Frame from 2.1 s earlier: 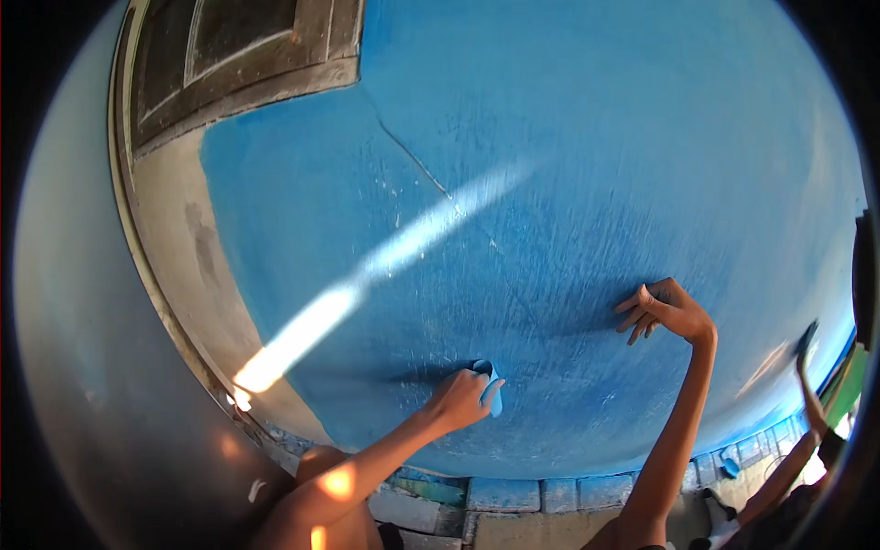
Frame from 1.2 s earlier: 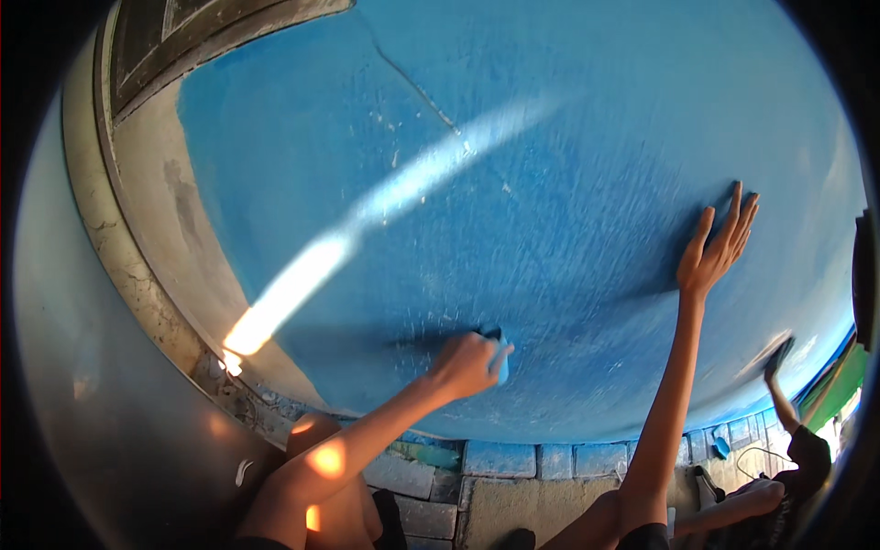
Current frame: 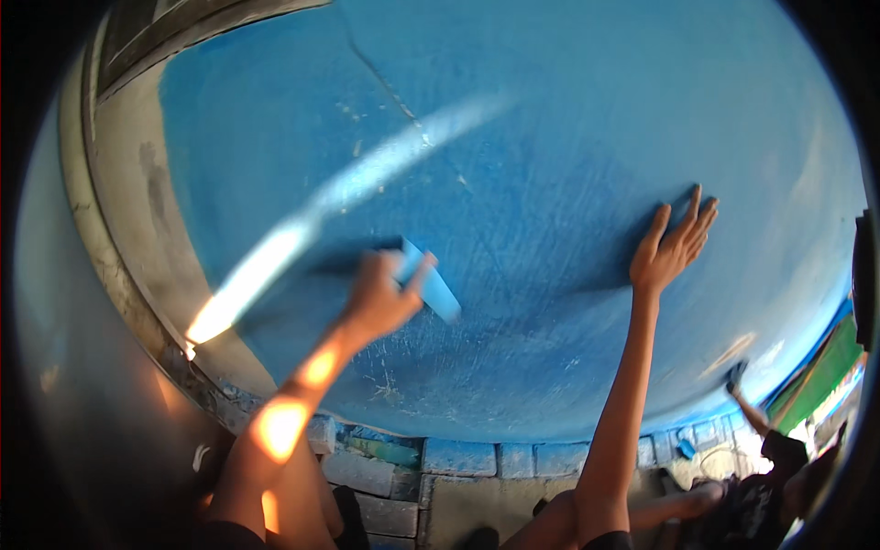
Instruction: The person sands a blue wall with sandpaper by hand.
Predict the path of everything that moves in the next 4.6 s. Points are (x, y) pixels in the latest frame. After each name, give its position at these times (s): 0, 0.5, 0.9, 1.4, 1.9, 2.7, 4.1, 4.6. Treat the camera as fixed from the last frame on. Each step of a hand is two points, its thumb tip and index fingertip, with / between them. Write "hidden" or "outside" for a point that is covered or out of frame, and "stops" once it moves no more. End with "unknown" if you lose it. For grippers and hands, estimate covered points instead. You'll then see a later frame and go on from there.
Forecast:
blue sandpaper sheet: (424, 276) (405, 295) (435, 349) (431, 343) (436, 337) (398, 344) (434, 311) (438, 322)
left hand: (433, 266)/(421, 276) (416, 288)/(398, 298) (445, 342)/(420, 349) (443, 335)/(413, 339) (447, 337)/(417, 345) (413, 347)/(389, 335) (442, 294)/(418, 317) (449, 313)/(422, 335)

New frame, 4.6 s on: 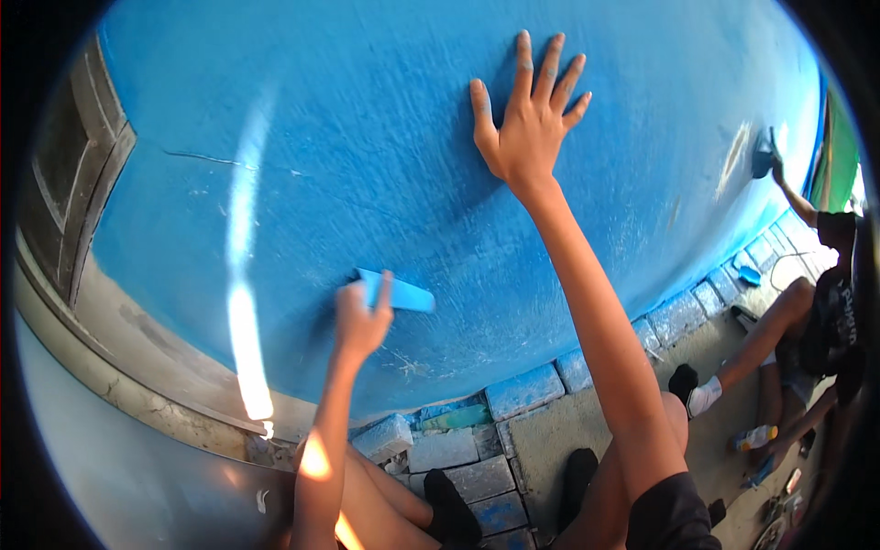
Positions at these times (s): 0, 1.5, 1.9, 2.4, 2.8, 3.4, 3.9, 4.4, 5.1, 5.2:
blue sandpaper sheet: (389, 290) (356, 289) (466, 351) (488, 412) (486, 399) (484, 401) (492, 376) (494, 383) (481, 374) (472, 365)
left hand: (391, 277)/(385, 309) (364, 275)/(365, 302) (476, 355)/(461, 368) (478, 403)/(481, 408) (470, 398)/(481, 396) (469, 394)/(477, 394) (485, 373)/(491, 378) (491, 381)/(488, 382) (473, 370)/(475, 376) (460, 361)/(469, 371)
right hand: (474, 89)/(521, 40) (454, 91)/(516, 19) (472, 114)/(543, 55) (509, 122)/(539, 71) (503, 143)/(540, 74) (475, 269)/(482, 158) (516, 364)/(505, 335) (514, 377)/(500, 360) (527, 364)/(527, 352) (539, 362)/(540, 351)

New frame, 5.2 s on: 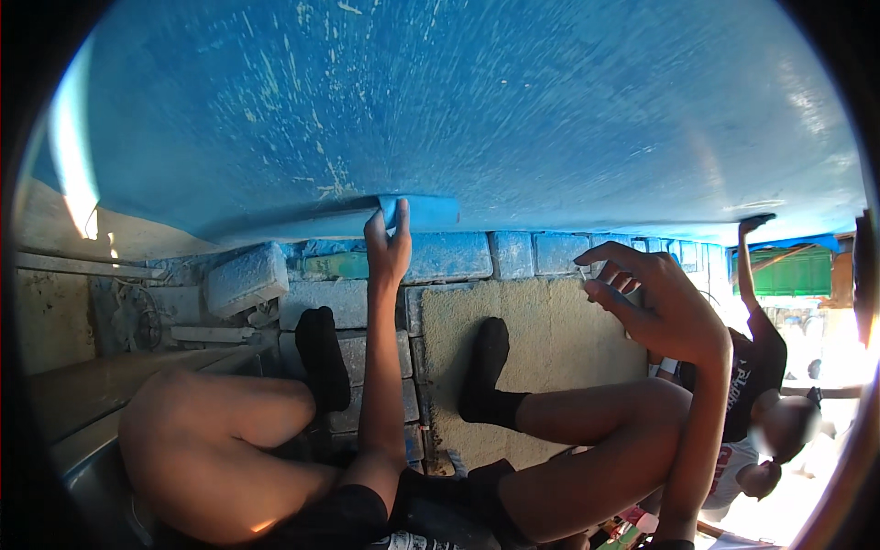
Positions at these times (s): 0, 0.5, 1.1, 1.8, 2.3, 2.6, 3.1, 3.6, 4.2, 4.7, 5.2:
left hand: (402, 201)/(403, 217) (393, 203)/(390, 219) (418, 191)/(414, 213) unknown
right hand: (597, 288)/(590, 267) (587, 299)/(583, 279) (587, 335)/(583, 311) (488, 330)/(488, 290) (525, 321)/(514, 277) (568, 370)/(550, 334) (605, 350)/(589, 337) (574, 332)/(560, 317) (546, 318)/(533, 293) (568, 341)/(550, 312) (569, 323)/(560, 306)

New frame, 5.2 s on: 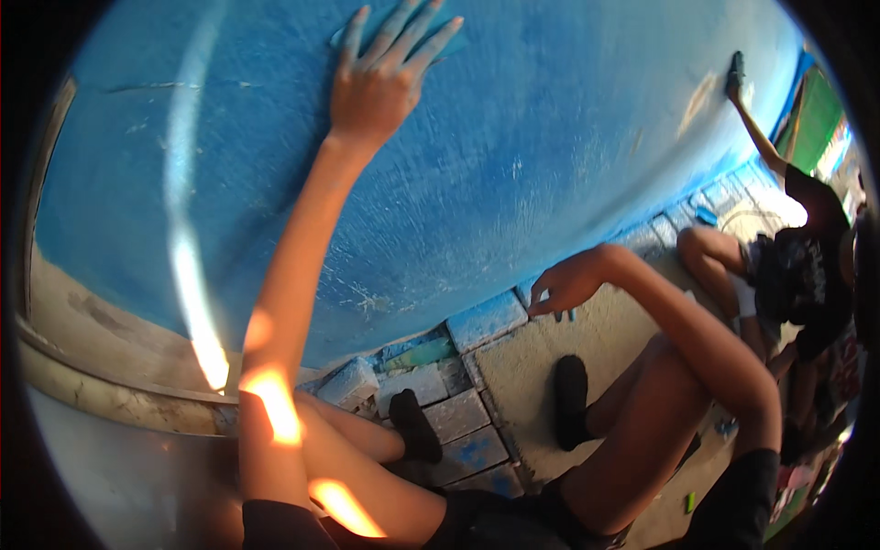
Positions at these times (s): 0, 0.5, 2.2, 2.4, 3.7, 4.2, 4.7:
blue sandpaper sheet: (399, 39) (426, 273) (440, 252) (442, 199) (393, 126) (337, 86) (102, 105)
left hand: (428, 53)/(450, 21) (422, 278)/(441, 274) (430, 248)/(456, 239) (432, 217)/(461, 205) (395, 151)/(430, 119) (336, 110)/(368, 76) (119, 97)/(104, 76)
right hand: (529, 317)/(541, 311) (546, 303)/(558, 301) (533, 309)/(548, 306) (530, 310)/(545, 309) (523, 321)/(538, 314) (523, 316)/(539, 311) (523, 285)/(543, 282)

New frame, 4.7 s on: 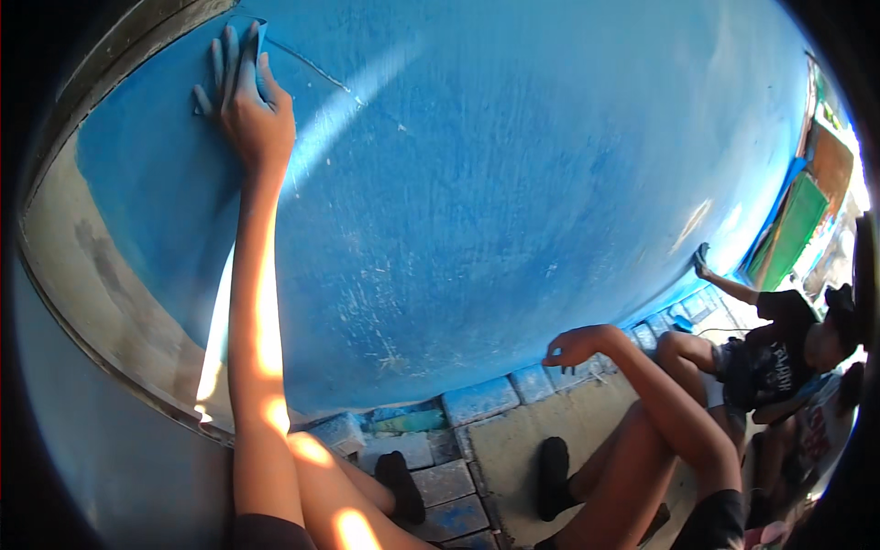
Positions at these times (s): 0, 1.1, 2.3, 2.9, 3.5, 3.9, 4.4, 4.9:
blue sandpaper sheet: (247, 55) (175, 100) (223, 80) (378, 61) (365, 83) (476, 242) (256, 65) (267, 60)
left hand: (269, 60)/(264, 26) (208, 98)/(192, 83) (252, 78)/(244, 43) (342, 85)/(362, 49) (374, 110)/(403, 69) (471, 237)/(504, 229) (275, 72)/(273, 37) (286, 72)/(288, 37)
right hand: (540, 366)/(553, 367) (509, 386)/(531, 378) (486, 394)/(507, 386) (483, 396)/(504, 390) (489, 389)/(508, 383) (488, 392)/(506, 383) (483, 385)/(505, 381) (482, 384)/(505, 381)

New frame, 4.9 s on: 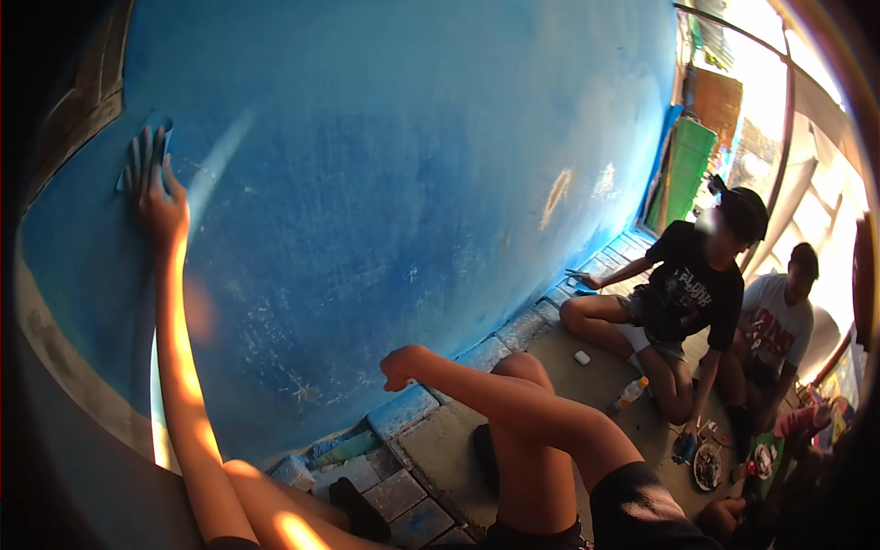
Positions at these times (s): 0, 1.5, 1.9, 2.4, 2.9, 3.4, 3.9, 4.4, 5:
blue sandpaper sheet: (149, 150) hidden (245, 156) (247, 159) (271, 182) (297, 206) (314, 220) (239, 147) (245, 154)
right hand: (384, 391)/(405, 383) (391, 386)/(394, 389) (389, 389)/(386, 391) (390, 389)/(388, 391) (384, 393)/(384, 388) (380, 385)/(388, 370) (405, 393)/(418, 381) (393, 363)/(393, 354) (593, 419)/(642, 394)

